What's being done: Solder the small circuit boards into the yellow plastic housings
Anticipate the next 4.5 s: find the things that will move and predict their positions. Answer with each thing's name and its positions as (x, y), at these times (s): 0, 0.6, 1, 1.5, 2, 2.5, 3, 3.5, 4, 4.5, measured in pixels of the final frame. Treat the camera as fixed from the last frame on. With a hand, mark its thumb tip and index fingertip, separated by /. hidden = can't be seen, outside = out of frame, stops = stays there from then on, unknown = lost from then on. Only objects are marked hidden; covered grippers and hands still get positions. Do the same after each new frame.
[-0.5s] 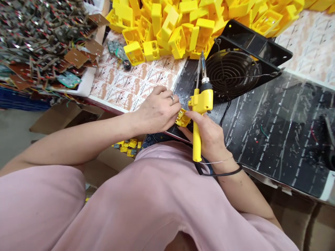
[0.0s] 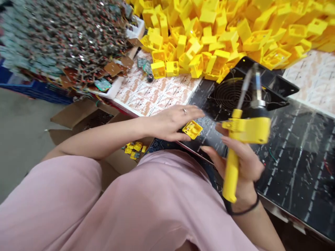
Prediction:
yellow soldering gun: (249, 130) (249, 139) (218, 124) (226, 121) (219, 123) (255, 151) (247, 165) (214, 163) (218, 165) hidden
yellow plastic housing: (159, 69) (171, 86) (195, 133) (196, 132) (193, 134) stops
small green circuit board: (147, 68) (147, 68) (151, 65) (158, 59) (163, 111) hidden hidden hidden hidden hidden
small green circuit board: (142, 63) (143, 65) (144, 66) (145, 68) (166, 91) stops
left hand: (191, 135)/(200, 118) (175, 83)/(176, 83) (154, 66)/(152, 71) (156, 54)/(163, 49) (168, 113)/(168, 107) (180, 119)/(178, 122) (184, 130)/(181, 132) stops
right hand: (198, 145)/(211, 132) (216, 145)/(213, 140) (194, 144)/(198, 134) (195, 140)/(201, 129) (190, 144)/(199, 131) (248, 168)/(297, 149) (242, 171)/(277, 162) (211, 172)/(224, 180) (219, 176)/(231, 185) unknown

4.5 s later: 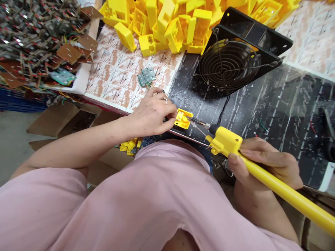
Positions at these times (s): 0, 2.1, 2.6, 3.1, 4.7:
yellow soldering gun: hidden hidden hidden (252, 115) (264, 107)
yellow plastic housing: (174, 35) (174, 35) (175, 33) (183, 105) (183, 105)
left hand: (173, 115)/(170, 119) (177, 110)/(172, 112) (169, 38)/(173, 38) (176, 84)/(174, 72) (171, 102)/(172, 104)

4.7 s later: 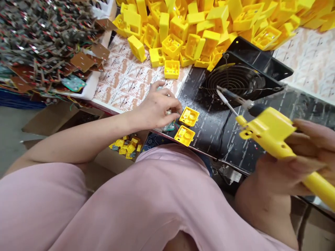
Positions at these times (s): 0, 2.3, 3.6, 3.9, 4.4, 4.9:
yellow soldering gun: (270, 130) hidden (226, 134) (235, 131) (248, 128) (187, 72)
yellow plastic housing: (172, 68) (172, 68) (172, 68) (172, 68) (186, 97) (181, 98)
left hand: (178, 113)/(178, 115) (178, 112)/(176, 114) (182, 110)/(179, 112) (183, 97)/(179, 97) (170, 85)/(176, 91) unknown

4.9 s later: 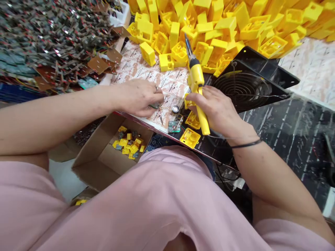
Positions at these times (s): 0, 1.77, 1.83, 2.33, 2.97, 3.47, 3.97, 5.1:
yellow soldering gun: (196, 77) (241, 128) (235, 130) (219, 127) (235, 127) (233, 128) (234, 130) (266, 136)
yellow plastic housing: (188, 101) (195, 110) (195, 110) (195, 110) (195, 110) (195, 110) (191, 110) (207, 108)
right hand: (193, 106)/(186, 101) (248, 142)/(272, 123) (234, 141)/(252, 128) (219, 139)/(223, 140) (232, 141)/(264, 122) (231, 140)/(251, 126) (233, 141)/(239, 131) (265, 157)/(288, 136)

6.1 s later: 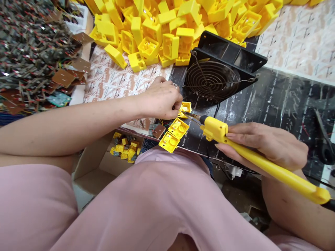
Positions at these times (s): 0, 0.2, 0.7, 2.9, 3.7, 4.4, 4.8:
yellow soldering gun: (220, 129) (212, 128) (215, 127) hidden (218, 121) (218, 126) (211, 123)
yellow plastic housing: hidden hidden hidden (173, 121) (178, 127) stops
yellow plastic housing: hidden hidden hidden hidden hidden (155, 116) (150, 121)
left hand: (176, 110)/(172, 111) (177, 110)/(171, 110) (177, 111)/(171, 109) (172, 128)/(185, 107) (175, 135)/(184, 115) (146, 102)/(151, 96) (145, 124)/(162, 118)

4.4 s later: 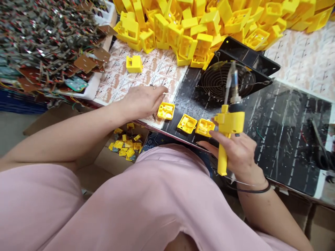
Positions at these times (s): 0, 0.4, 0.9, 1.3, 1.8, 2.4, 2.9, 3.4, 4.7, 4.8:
yellow soldering gun: (230, 122) (223, 119) (231, 116) (198, 95) (171, 94) (185, 95) (173, 98) hidden (192, 134) (189, 133)
yellow plastic housing: (166, 111) (161, 114) (166, 118) (166, 118) (162, 120) (162, 120) (164, 122) (168, 121) stops
small circuit board with wires: hidden hidden hidden (55, 25) (141, 80) (142, 86) (143, 94) (146, 106) hidden hidden
left hand: (161, 96)/(163, 92) (156, 117)/(172, 113) (103, 67)/(94, 55) (56, 15)/(56, 12) (145, 70)/(144, 52) (148, 94)/(148, 96) (148, 85)/(144, 88) (154, 107)/(155, 109) (162, 112)/(158, 116) (162, 112)/(158, 116)
right hand: (202, 139)/(209, 131) (204, 135)/(206, 129) (204, 131)/(209, 121) (177, 124)/(180, 112) (158, 124)/(159, 112) (167, 127)/(169, 113) (162, 128)/(161, 113) unknown

